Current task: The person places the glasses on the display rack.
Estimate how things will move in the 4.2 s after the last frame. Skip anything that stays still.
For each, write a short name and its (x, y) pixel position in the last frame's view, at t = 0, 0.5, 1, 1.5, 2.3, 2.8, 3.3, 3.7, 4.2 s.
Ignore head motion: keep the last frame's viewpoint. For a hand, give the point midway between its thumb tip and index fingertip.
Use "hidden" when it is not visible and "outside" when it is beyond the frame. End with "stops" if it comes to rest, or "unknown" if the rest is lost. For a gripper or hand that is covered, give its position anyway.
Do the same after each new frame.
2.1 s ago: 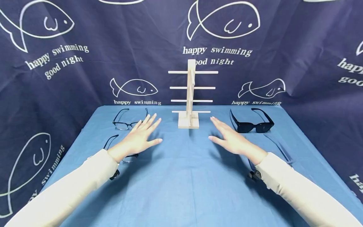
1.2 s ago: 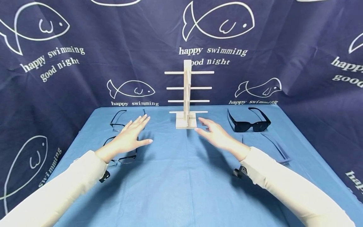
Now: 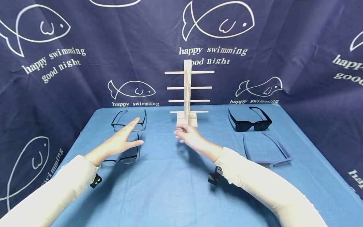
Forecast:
left hand: (145, 129) (140, 130) (132, 131) (123, 131) (111, 135) (107, 144) (106, 153) (107, 157) (106, 157)
right hand: (178, 129) (168, 133) (161, 135) (153, 137) (147, 140) (143, 146) (139, 152) stops

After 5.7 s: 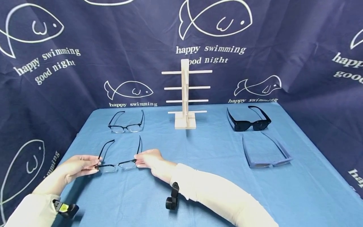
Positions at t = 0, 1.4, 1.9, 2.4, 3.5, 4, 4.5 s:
black half-rim eyeglasses: (117, 162) (128, 158) (132, 153) (135, 149) (147, 142) (151, 141) (156, 138)
left hand: (104, 163) (112, 157) (113, 154) (117, 151) (132, 143) (136, 141) (141, 139)
right hand: (137, 157) (149, 152) (153, 149) (156, 145) (169, 138) (172, 137) (178, 135)

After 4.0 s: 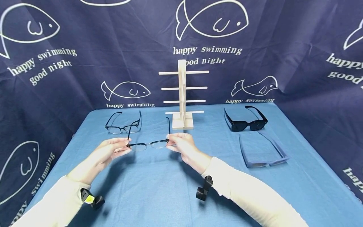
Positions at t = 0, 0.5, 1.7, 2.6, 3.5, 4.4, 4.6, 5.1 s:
black half-rim eyeglasses: (149, 141) (154, 138) (166, 137) (171, 136) (177, 128) (182, 123) stops
left hand: (133, 142) (138, 139) (150, 138) (154, 136) (163, 127) (167, 122) stops
right hand: (170, 137) (175, 135) (187, 134) (192, 134) (199, 127) (203, 120) stops

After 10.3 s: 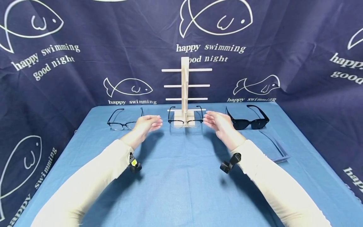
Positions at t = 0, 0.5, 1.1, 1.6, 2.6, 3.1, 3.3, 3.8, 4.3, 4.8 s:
left hand: (162, 117) (156, 117) (151, 119) (145, 122) (136, 121) (129, 119) (126, 118) (121, 118) (117, 117) (111, 117)
right hand: (212, 112) (206, 115) (198, 119) (191, 125) (178, 127) (171, 128) (168, 126) (166, 124) (161, 124) (156, 122)

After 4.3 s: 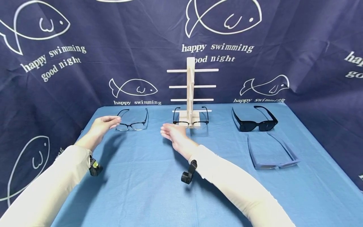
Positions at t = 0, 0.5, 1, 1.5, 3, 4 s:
left hand: (122, 118) (116, 118) (116, 118) (113, 118) (116, 123) (117, 124)
right hand: (166, 125) (161, 123) (156, 122) (155, 120) (147, 121) (146, 122)

